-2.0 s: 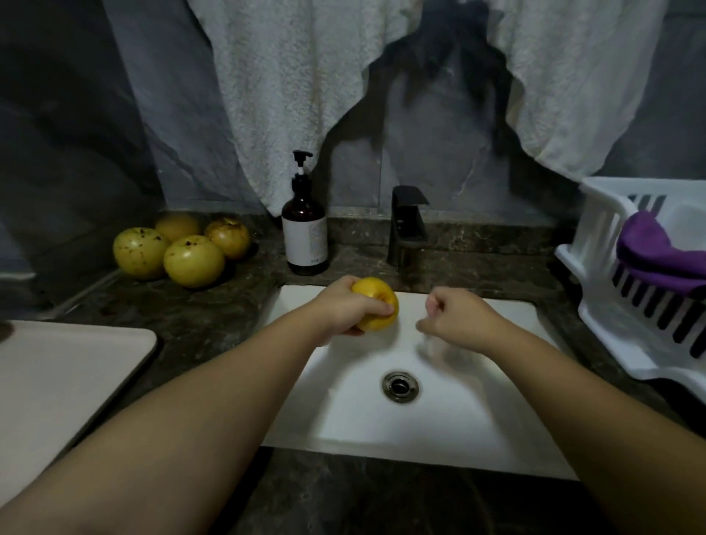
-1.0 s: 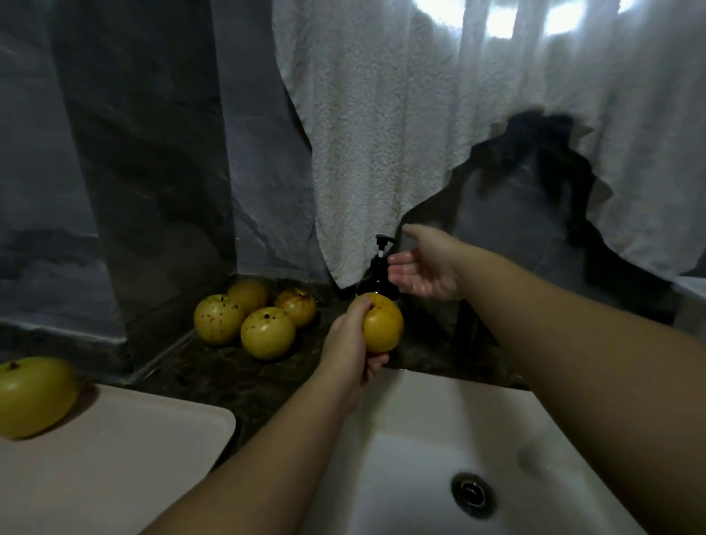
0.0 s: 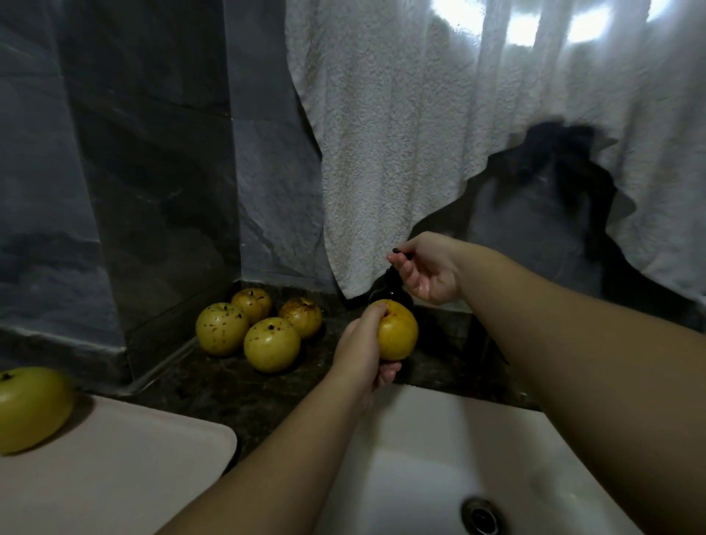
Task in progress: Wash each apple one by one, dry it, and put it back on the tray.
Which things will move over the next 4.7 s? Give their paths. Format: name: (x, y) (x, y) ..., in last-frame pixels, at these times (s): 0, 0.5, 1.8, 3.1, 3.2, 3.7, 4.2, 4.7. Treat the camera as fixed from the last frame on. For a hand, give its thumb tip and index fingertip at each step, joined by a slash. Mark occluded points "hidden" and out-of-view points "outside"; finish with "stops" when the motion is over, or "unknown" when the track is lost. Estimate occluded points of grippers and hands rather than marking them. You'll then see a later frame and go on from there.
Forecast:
yellow apple: (390, 330) (389, 332) (389, 333) (509, 438) (499, 417) (511, 435) (509, 425) (510, 426)
left hand: (384, 302)/(385, 322) (381, 303)/(383, 321) (382, 303)/(385, 321) (505, 399)/(526, 435) (492, 389)/(514, 422) (518, 393)/(529, 415) (511, 390)/(530, 421) (523, 388)/(522, 407)
right hand: (396, 253)/(388, 257) (394, 255)/(387, 259) (392, 243)/(385, 254) (509, 383)/(487, 378) (516, 378)/(499, 386) (508, 393)/(496, 373) (498, 400)/(500, 374) (523, 387)/(509, 377)

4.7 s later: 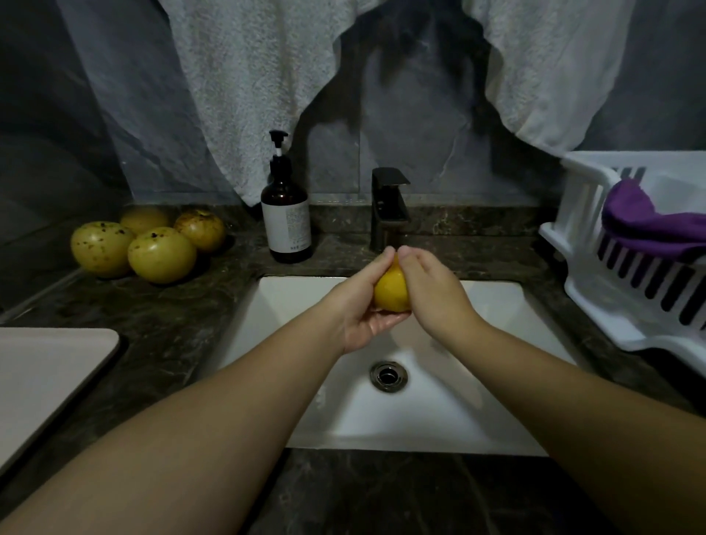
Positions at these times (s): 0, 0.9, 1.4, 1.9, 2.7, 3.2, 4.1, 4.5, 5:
yellow apple: (394, 287) (394, 303) (385, 290) (389, 288) (389, 292) (393, 288) (398, 295) (395, 297) (392, 293)
left hand: (400, 250)/(408, 272) (406, 252)/(416, 284) (377, 243)/(403, 269) (387, 251)/(408, 274) (387, 238)/(413, 273) (375, 244)/(402, 272) (395, 246)/(425, 290) (392, 250)/(420, 300) (399, 257)/(412, 282)
right hand: (400, 248)/(394, 246) (394, 245)/(383, 243) (381, 254)/(376, 241) (383, 256)/(379, 243) (383, 249)/(373, 234) (392, 255)/(394, 244) (389, 252)/(384, 251) (385, 251)/(385, 256) (367, 308)/(376, 248)

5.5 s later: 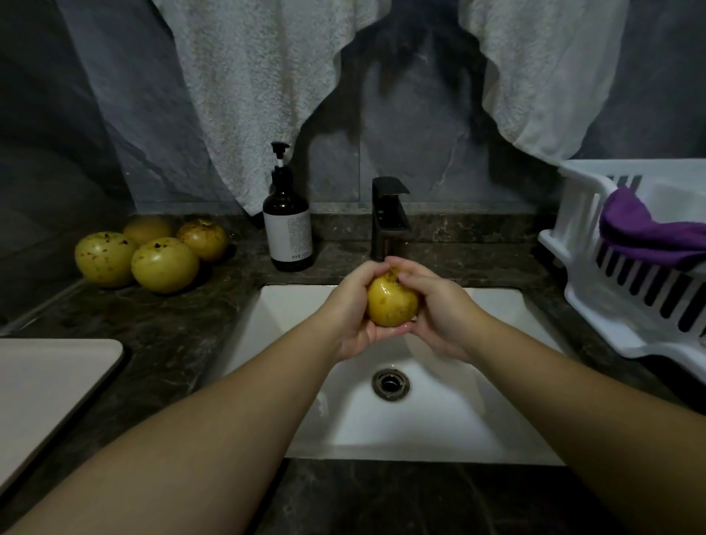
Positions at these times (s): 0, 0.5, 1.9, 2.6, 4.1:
yellow apple: (393, 299) (391, 302) (409, 328) (393, 308) (402, 301)
left hand: (390, 269)/(402, 279) (388, 270)/(403, 279) (409, 288)/(424, 293) (383, 271)/(398, 281) (411, 274)/(423, 306)
right hand: (399, 272)/(382, 258) (386, 271)/(377, 261) (407, 256)/(388, 277) (387, 268)/(379, 263) (405, 252)/(391, 261)

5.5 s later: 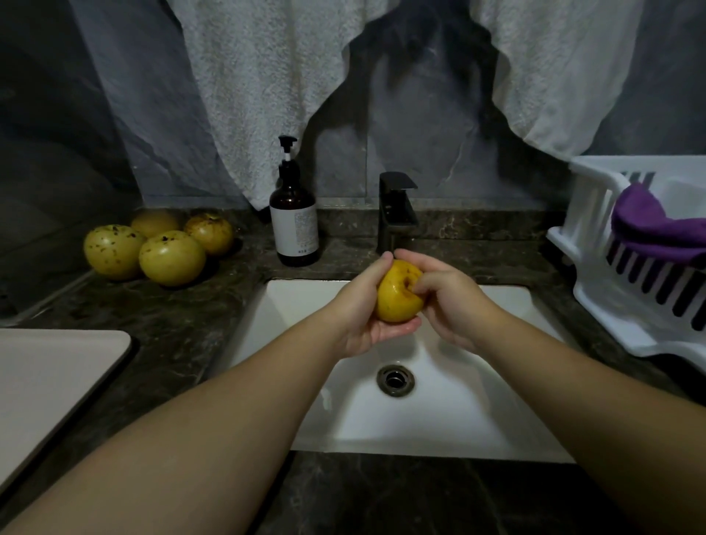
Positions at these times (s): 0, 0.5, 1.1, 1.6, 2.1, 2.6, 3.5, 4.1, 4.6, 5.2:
yellow apple: (399, 291) (398, 292) (390, 281) (389, 287) (390, 284) (372, 284) (384, 272) (391, 271) (394, 282) (399, 295)
left hand: (395, 254)/(410, 276) (391, 259)/(420, 275) (381, 251)/(405, 277) (380, 256)/(404, 284) (379, 251)/(399, 278) (358, 252)/(376, 275) (400, 257)/(385, 250) (397, 256)/(387, 251) (391, 258)/(387, 254) (391, 258)/(398, 266)
right hand: (407, 283)/(393, 251) (388, 268)/(380, 249) (403, 254)/(389, 248) (395, 274)/(386, 253) (396, 273)/(389, 249) (378, 304)/(378, 269) (414, 206)/(408, 198) (410, 204)/(403, 175) (396, 247)/(396, 279) (397, 253)/(400, 271)

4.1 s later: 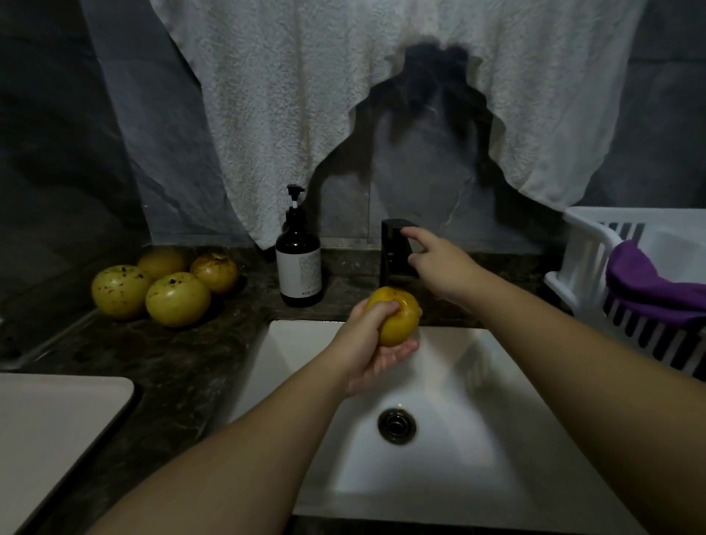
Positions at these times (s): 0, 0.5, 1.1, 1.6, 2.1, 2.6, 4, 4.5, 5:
yellow apple: (393, 317) (396, 326) (401, 339) (402, 338) (400, 335) (402, 340) (401, 338) (400, 341) (404, 336)
left hand: (399, 303)/(389, 297) (393, 304)/(389, 298) (393, 304)/(400, 310) (393, 305)/(402, 315) (395, 301)/(403, 321) (395, 301)/(404, 325) (397, 301)/(401, 319) (409, 310)/(394, 315) (414, 308)/(400, 305)
right hand: (412, 251)/(404, 222) (398, 293)/(398, 322) (399, 299)/(401, 315) (399, 301)/(399, 311) (404, 298)/(399, 307) (402, 297)/(394, 322) (405, 295)/(398, 313) (408, 309)/(395, 347) (414, 303)/(398, 336)

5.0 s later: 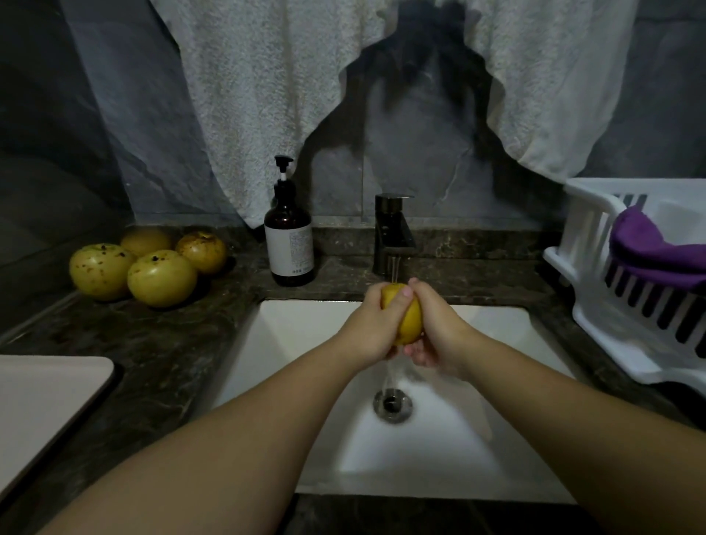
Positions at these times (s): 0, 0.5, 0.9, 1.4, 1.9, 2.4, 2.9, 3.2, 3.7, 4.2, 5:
left hand: (409, 283)/(395, 282) (402, 277)/(402, 292) (404, 282)/(390, 283) (405, 283)/(398, 284) (404, 280)/(399, 291) (403, 279)/(400, 288) (398, 277)/(396, 290) (398, 277)/(395, 284) (404, 280)/(397, 281) (402, 277)/(397, 287) (396, 276)/(395, 280)
right hand: (410, 279)/(393, 314) (407, 278)/(398, 299) (410, 272)/(396, 303) (412, 277)/(397, 315) (414, 273)/(400, 304) (414, 271)/(399, 299) (410, 272)/(402, 288) (413, 270)/(400, 296) (412, 272)/(401, 299) (414, 270)/(404, 292) (408, 268)/(403, 281)

